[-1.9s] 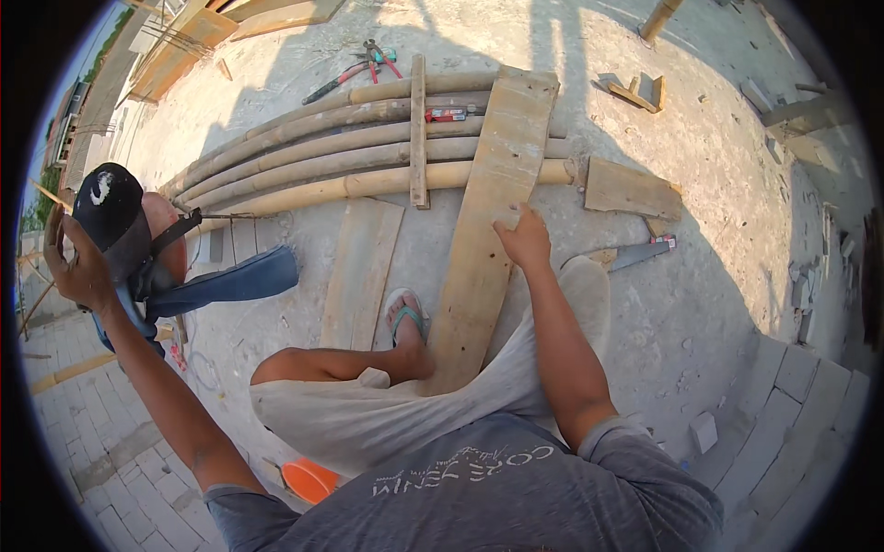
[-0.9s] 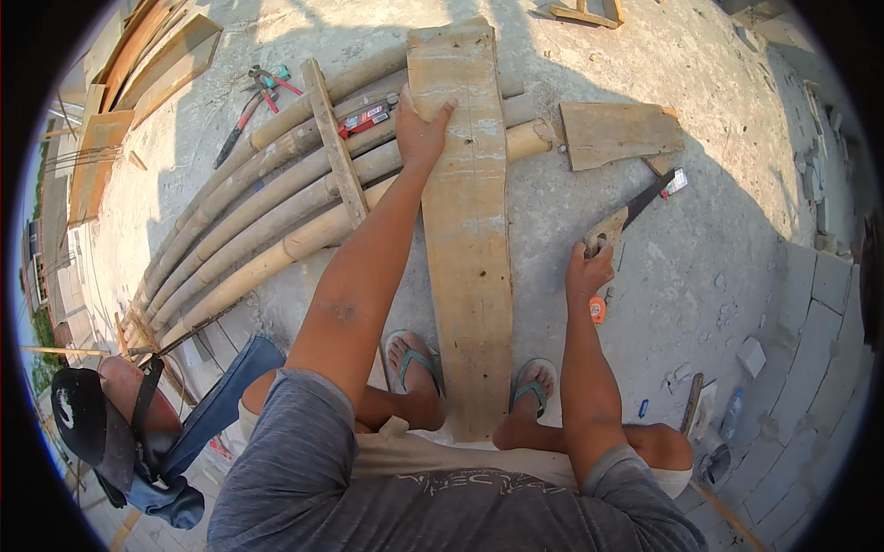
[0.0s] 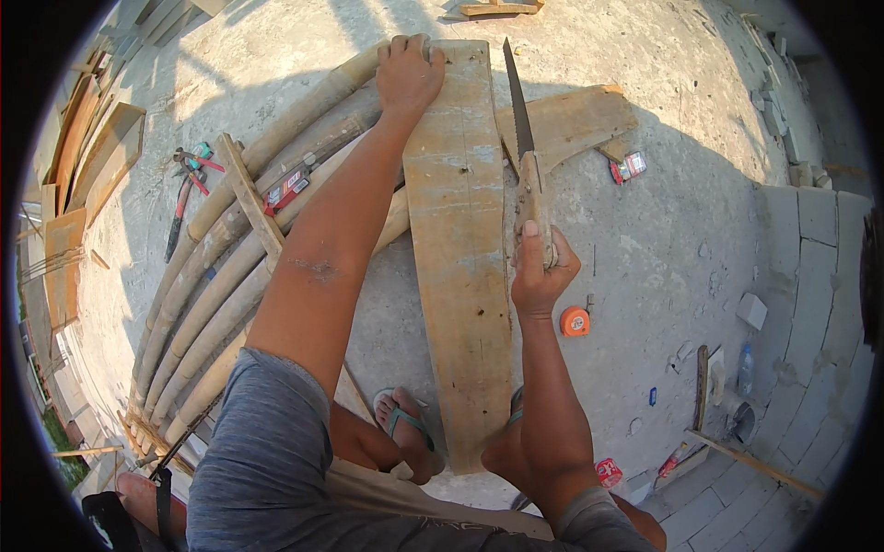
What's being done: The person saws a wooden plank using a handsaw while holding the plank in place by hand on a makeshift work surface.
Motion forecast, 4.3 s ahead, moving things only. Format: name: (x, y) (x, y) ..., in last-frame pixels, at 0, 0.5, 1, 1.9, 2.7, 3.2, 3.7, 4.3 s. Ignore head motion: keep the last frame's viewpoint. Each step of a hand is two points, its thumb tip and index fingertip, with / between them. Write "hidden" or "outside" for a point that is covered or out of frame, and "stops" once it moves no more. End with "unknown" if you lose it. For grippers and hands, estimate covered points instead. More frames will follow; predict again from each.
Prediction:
long wide wooden plank: (459, 241) (443, 235) (440, 225) (453, 231) (459, 234) (447, 236) (444, 235) (460, 237)
handsaw with wooden handle: (528, 159) (479, 126) (474, 107) (475, 46) (467, 43) (457, 96) (449, 99) (460, 53)
left hand: (441, 48)/(419, 34) (447, 36)/(414, 34) (446, 42)/(413, 38) (456, 43)/(424, 42) (445, 35)/(430, 49) (428, 38)/(416, 48) (426, 39)/(415, 46) (446, 36)/(432, 44)
right hand: (532, 222)/(524, 237) (469, 174)/(470, 188) (459, 153)/(460, 170) (477, 80)/(471, 99) (480, 75)/(475, 100) (476, 138)/(467, 160) (470, 139)/(466, 144) (477, 80)/(471, 100)

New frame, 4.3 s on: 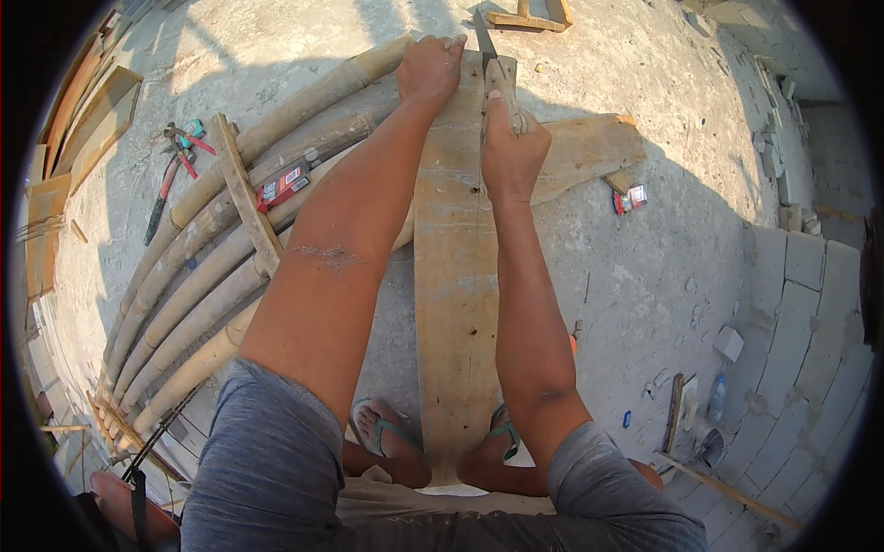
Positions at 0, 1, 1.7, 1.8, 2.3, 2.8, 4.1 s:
handsaw with wooden handle: (493, 66) (485, 116) (490, 138) (493, 108) (492, 59) (484, 115) (493, 172)
right hand: (498, 94)/(487, 114) (488, 162)/(481, 162) (498, 187)/(484, 203) (500, 149)/(488, 167) (501, 99)/(489, 116) (485, 162)/(473, 172) (494, 215)/(478, 223)

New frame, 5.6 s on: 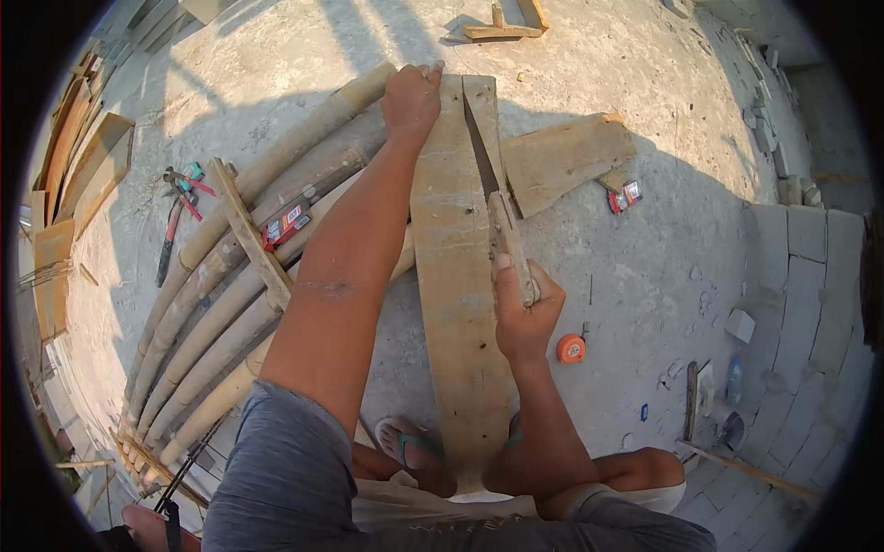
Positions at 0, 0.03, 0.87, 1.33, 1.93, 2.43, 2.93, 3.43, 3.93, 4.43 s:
long wide wooden plank: (457, 269) (458, 270) (482, 270) (454, 257) (465, 254) (464, 254) (463, 252) (471, 252) (475, 250) (462, 251)
handsaw with wooden handle: (496, 196) (491, 180) (523, 197) (472, 150) (502, 152) (530, 150) (520, 158) (524, 115) (523, 93) (516, 155)
left hand: (442, 62)/(422, 74) (446, 63)/(426, 75) (482, 60)/(457, 69) (446, 45)/(413, 20) (452, 44)/(424, 74) (451, 60)/(434, 88) (440, 73)/(427, 102) (453, 72)/(437, 101) (447, 73)/(437, 102) (440, 75)/(427, 104)
right hand: (499, 224)/(487, 237) (498, 214)/(488, 225) (527, 252)/(520, 264) (471, 207)/(474, 207) (497, 213)/(498, 212) (547, 201)/(527, 218) (529, 194)/(517, 200) (534, 148)/(524, 156) (525, 129)/(516, 143) (526, 186)/(517, 187)

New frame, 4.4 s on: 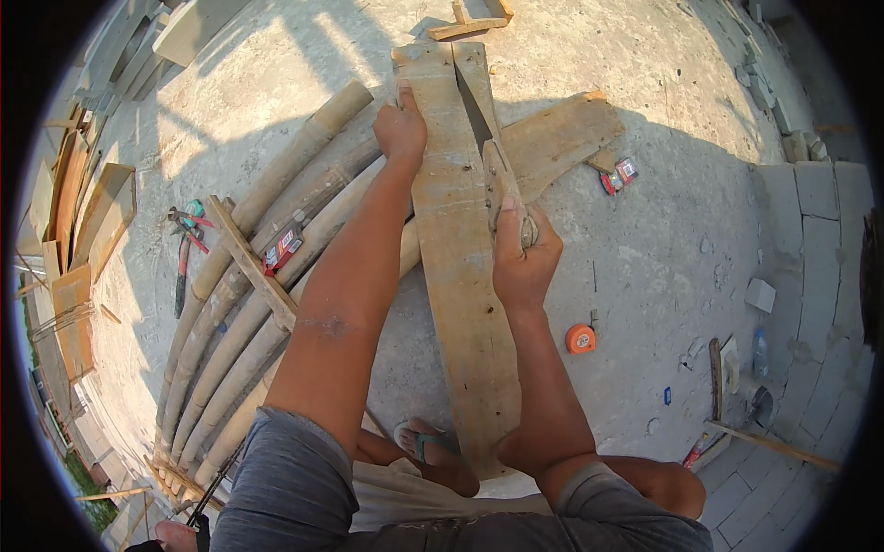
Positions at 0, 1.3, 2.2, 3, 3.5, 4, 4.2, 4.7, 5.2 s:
long wide wooden plank: (461, 248) (463, 252) (469, 246) (471, 248) (481, 249) stops
handsaw with wooden handle: (490, 146) (490, 129) (490, 98) (494, 101) (503, 131) (517, 136) (512, 149) (524, 192) (519, 127)
left hand: (411, 77)/(408, 107) (415, 76)/(416, 105) (419, 71)/(418, 101) (421, 70)/(420, 101) (437, 73)/(429, 100) (452, 68)/(435, 99) unknown
right hand: (503, 177)/(497, 179) (501, 162)/(497, 167) (501, 154)/(494, 171) (501, 150)/(496, 163) (517, 164)/(512, 172) (527, 167)/(519, 184) (524, 195)/(516, 209) (527, 234)/(518, 241) (521, 174)/(516, 182)

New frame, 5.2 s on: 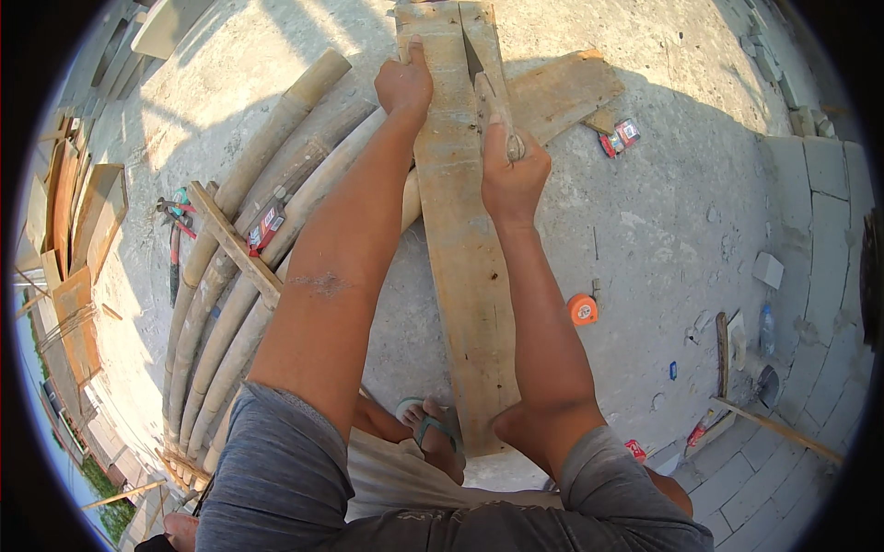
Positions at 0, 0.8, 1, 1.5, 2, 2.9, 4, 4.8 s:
handsaw with wooden handle: (485, 87) (482, 86) (488, 163) (485, 143) (487, 87) (477, 129) (485, 105) (484, 115)
right hand: (490, 136)/(486, 145) (487, 133)/(486, 150) (493, 200)/(488, 214) (495, 181)/(489, 187) (488, 130)/(486, 145) (494, 181)/(486, 197) (484, 147)/(483, 159) (487, 159)/(487, 177)

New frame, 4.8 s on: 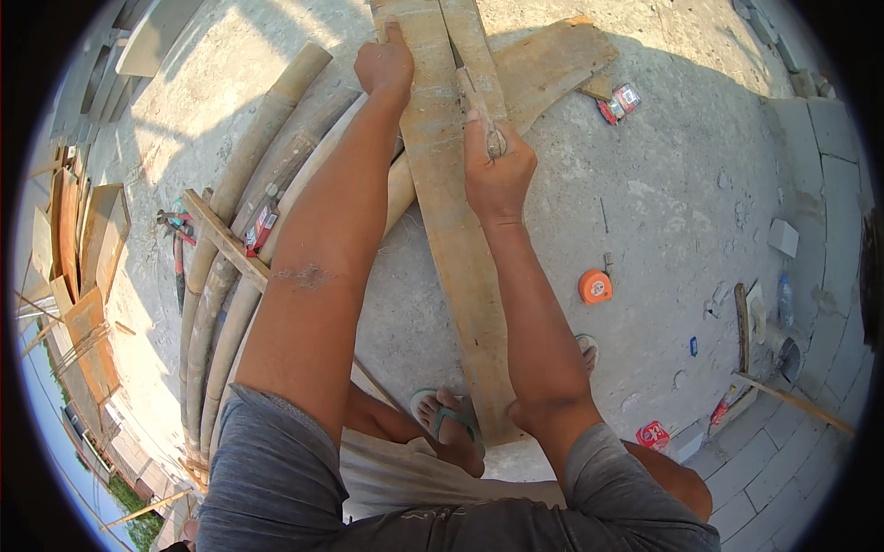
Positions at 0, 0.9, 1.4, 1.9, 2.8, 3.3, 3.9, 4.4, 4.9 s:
long wide wooden plank: (447, 201) (446, 200) (452, 199) (446, 203) (451, 183) (441, 182) (449, 187) (444, 188) (442, 190)
handsaw with wooden handle: (468, 87) (477, 144) (502, 204) (475, 143) (462, 73) (483, 169) (471, 97) (471, 129) (487, 188)
left hand: (392, 16)/(381, 52) (388, 16)/(377, 51) (385, 15)/(375, 51) (378, 27)/(369, 57) outside/(374, 22) (373, 19)/(374, 55) (391, 22)/(383, 57) (383, 23)/(377, 58) (378, 21)/(373, 56)
right hand: (476, 132)/(478, 151) (491, 202)/(491, 201) (503, 254)/(501, 266) (485, 183)/(484, 200) (481, 89)/(466, 110) (500, 215)/(488, 236) (479, 142)/(477, 162) (490, 179)/(484, 199) (494, 237)/(488, 250)

